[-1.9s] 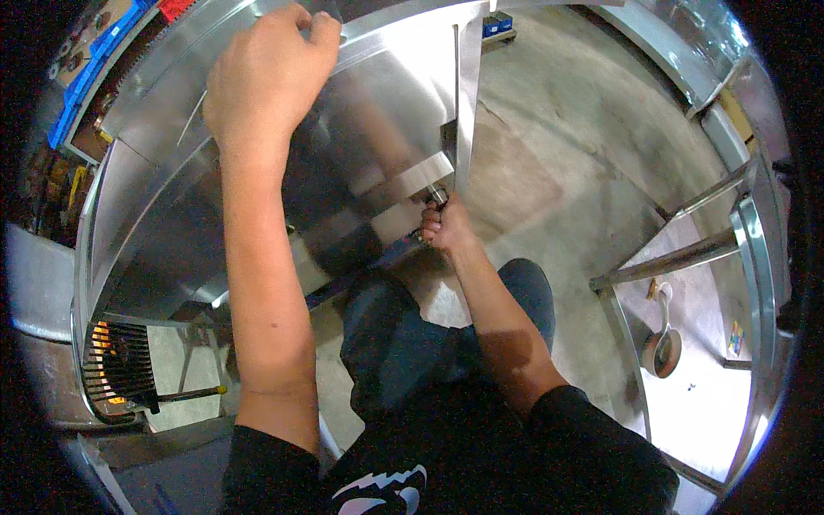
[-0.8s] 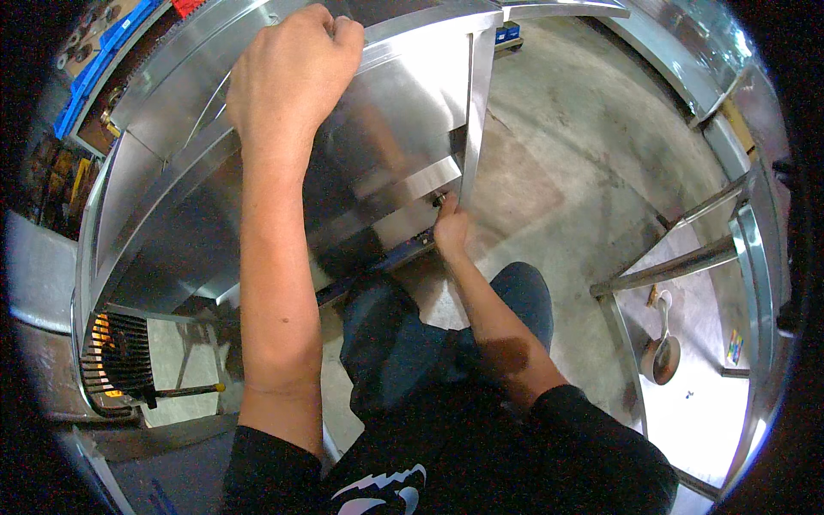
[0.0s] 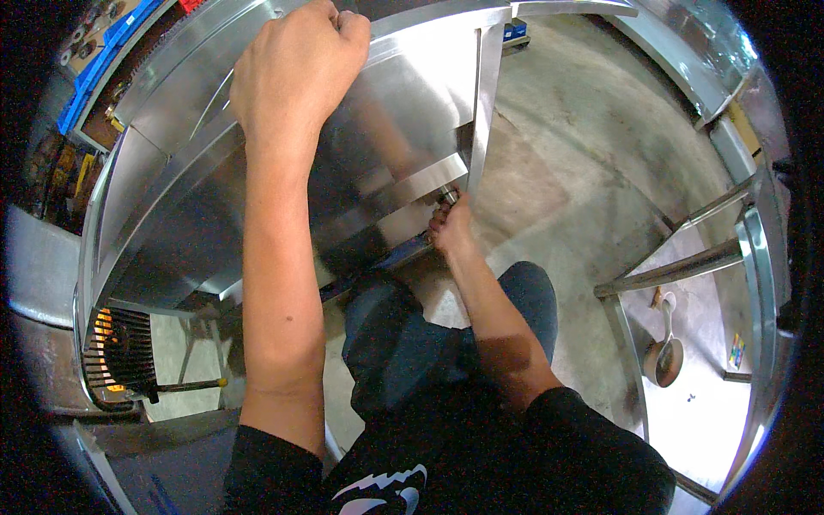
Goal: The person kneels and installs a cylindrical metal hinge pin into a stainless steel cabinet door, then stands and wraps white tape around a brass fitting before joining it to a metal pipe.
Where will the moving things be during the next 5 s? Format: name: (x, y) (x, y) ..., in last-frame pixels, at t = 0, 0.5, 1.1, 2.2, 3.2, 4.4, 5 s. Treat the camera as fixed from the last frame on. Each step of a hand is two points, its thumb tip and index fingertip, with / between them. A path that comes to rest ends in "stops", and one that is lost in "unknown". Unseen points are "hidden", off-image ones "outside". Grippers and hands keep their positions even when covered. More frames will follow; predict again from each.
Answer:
brass valve with lever handle: hidden hidden hidden (202, 128) (255, 187) hidden hidden
left hand: (351, 19)/(326, 21) (352, 17)/(327, 19) (350, 16)/(328, 18) (387, 63)/(359, 64) (255, 208)/(243, 199) unknown
right hand: (457, 187)/(444, 202) (445, 199)/(458, 203) (453, 189)/(441, 208) (515, 328)/(517, 338) (453, 14)/(461, 42) unknown

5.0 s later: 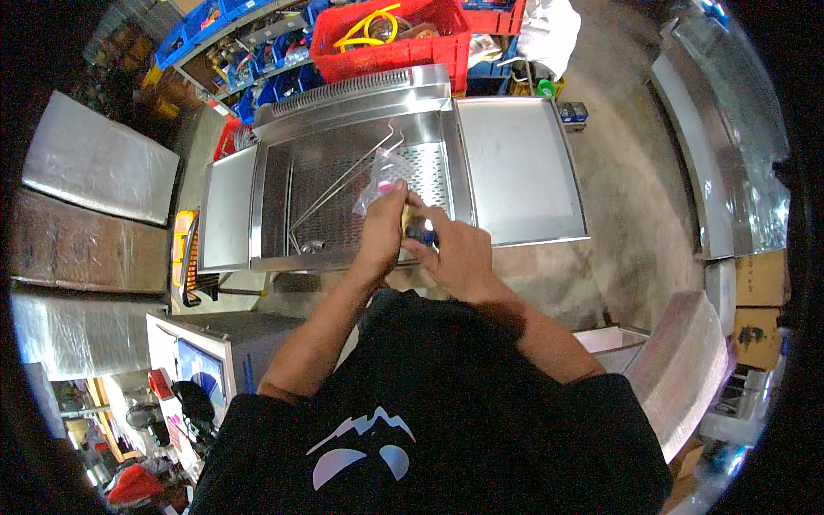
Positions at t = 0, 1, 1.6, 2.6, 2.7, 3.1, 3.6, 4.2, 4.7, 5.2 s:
brass valve with lever handle: (415, 225) (423, 248) (444, 237) (433, 259) (435, 265) (434, 291) (443, 235) (433, 258) (443, 246) (424, 252)
left hand: (401, 185)/(415, 205) (385, 198)/(445, 215) (386, 211)/(416, 226) (427, 267)/(428, 241) (432, 269)/(431, 243) (432, 282)/(424, 263) (423, 222)/(419, 231) (424, 257)/(419, 240) (442, 247)/(426, 231) (421, 263)/(406, 249)
right hand: (400, 246)/(416, 205) (418, 247)/(416, 218) (424, 247)/(445, 212) (429, 234)/(419, 241) (430, 245)/(421, 251) (426, 271)/(421, 277) (457, 208)/(432, 223) (430, 228)/(415, 249) (456, 215)/(434, 231) (428, 226)/(415, 243)

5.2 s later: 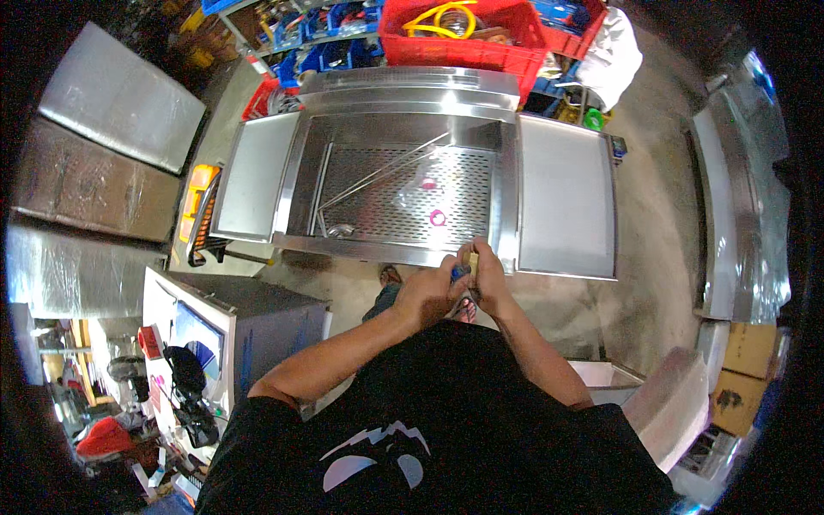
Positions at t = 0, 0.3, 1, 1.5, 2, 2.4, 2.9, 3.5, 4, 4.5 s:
brass valve with lever handle: (469, 267) (427, 281) (443, 252) (477, 219) (471, 223) (472, 221) (476, 180) (464, 222) (463, 202) (409, 147)
steel elbow pipe: (340, 230) (340, 230) (350, 236) (364, 217) (406, 218) (422, 216) (425, 209) (433, 232) (406, 205) (367, 141)
pink spool of white thread tape: (438, 218) (438, 218) (438, 218) (438, 218) (438, 218) (438, 218) (438, 218) (440, 226) (427, 206) (417, 162)
left hand: (469, 279)/(453, 260) (423, 284)/(423, 261) (346, 242)/(349, 231) (365, 228)/(360, 219) (412, 223)/(404, 219) (429, 224)/(418, 215) (424, 205)/(426, 200) (432, 237)/(434, 235) (423, 214)/(419, 214) (395, 158)/(400, 153)
right hand: (477, 241)/(459, 254) (434, 242)/(419, 262) (439, 245)/(443, 248) (467, 227)/(474, 217) (463, 220)/(468, 221) (471, 213)/(464, 219) (491, 172)/(478, 176) (456, 226)/(471, 229) (455, 209)/(469, 200) (420, 174)/(419, 146)

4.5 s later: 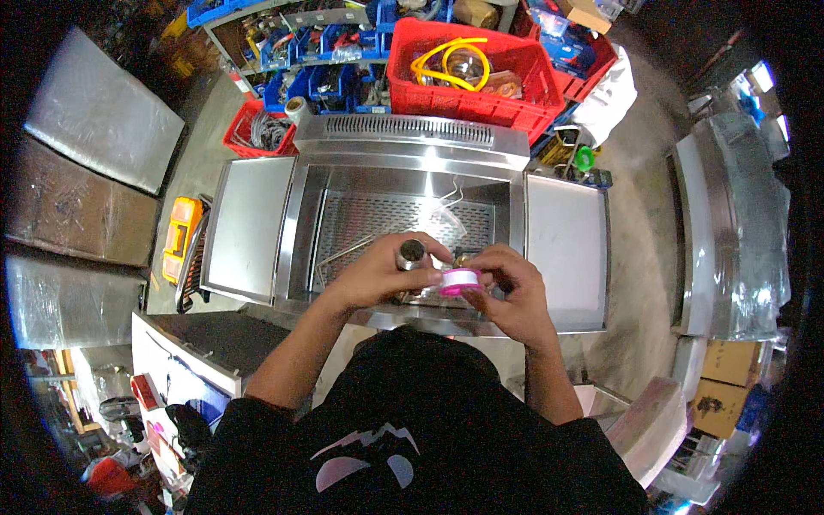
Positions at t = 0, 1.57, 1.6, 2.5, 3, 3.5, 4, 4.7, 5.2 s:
steel elbow pipe: (409, 259) (393, 279) (393, 281) (416, 264) (427, 278) (417, 277) (424, 262) (421, 272) (424, 293)
pink spool of white thread tape: (460, 281) (451, 288) (453, 289) (460, 301) (451, 318) (447, 315) (458, 293) (466, 293) (467, 295)
left hand: (437, 274)/(439, 264) (427, 278)/(415, 255) (426, 277)/(415, 256) (418, 282)/(419, 239) (427, 295)/(435, 270) (425, 288)/(438, 272) (423, 279)/(421, 244) (426, 280)/(419, 249) (423, 275)/(433, 258)
right hand: (463, 295)/(464, 266) (448, 304)/(456, 277) (448, 303)/(456, 276) (457, 289)/(457, 283) (455, 288)/(449, 287) (450, 287)/(444, 284) (446, 298)/(453, 271) (456, 286)/(461, 273) (454, 283)/(456, 270)

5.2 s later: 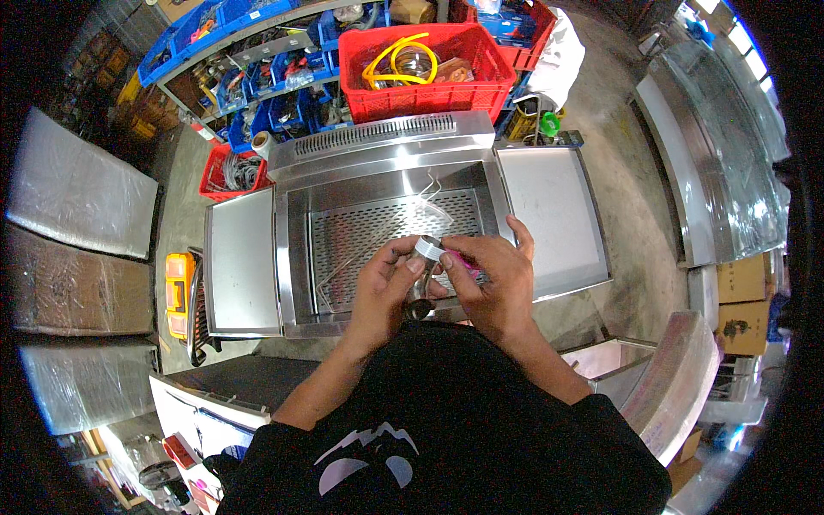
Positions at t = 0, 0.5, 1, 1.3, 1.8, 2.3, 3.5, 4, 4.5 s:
steel elbow pipe: (422, 277) (412, 278) (411, 285) (411, 288) (409, 268) (410, 273) (400, 259) (398, 249) (408, 248)
pink spool of white thread tape: (463, 267) (448, 252) (459, 271) (459, 264) (464, 267) (468, 257) (455, 264) (455, 249) (474, 238)
left hand: (418, 259)/(423, 242) (419, 258)/(427, 251) (407, 252)/(432, 250) (404, 256)/(431, 252) (420, 261)/(424, 251) (404, 265)/(419, 239) (425, 275)/(402, 234) (418, 263)/(390, 225) (402, 256)/(407, 227)
right hand: (448, 258)/(447, 246) (438, 277)/(431, 260) (449, 275)/(436, 249) (449, 277)/(437, 262) (451, 272)/(443, 251) (458, 264)/(455, 242) (438, 277)/(442, 246) (448, 266)/(455, 251) (462, 253)/(461, 234)

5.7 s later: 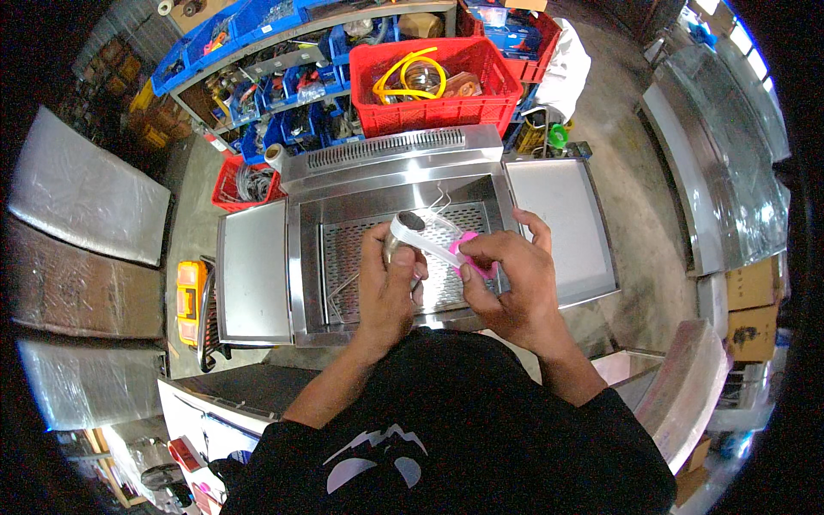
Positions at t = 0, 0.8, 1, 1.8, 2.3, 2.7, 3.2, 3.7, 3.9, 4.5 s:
steel elbow pipe: (403, 241) (419, 283) (422, 286) (440, 250) (428, 252) (426, 253) (395, 243) (405, 248) (413, 255) (421, 272)
left hand: (403, 243)/(401, 227) (397, 250)/(446, 267) (403, 252)/(451, 281) (446, 294)/(447, 249) (444, 264)/(422, 230) (447, 265)/(420, 234) (417, 253)/(390, 223) (409, 258)/(406, 234) (402, 256)/(418, 241) (391, 241)/(442, 281)
right hand: (467, 272)/(464, 253) (477, 270)/(474, 249) (477, 271)/(468, 247) (482, 255)/(480, 247) (467, 272)/(468, 245) (463, 261)/(467, 244) (462, 265)/(462, 245) (463, 268)/(467, 255) (462, 265)/(466, 252) (455, 264)/(457, 241)

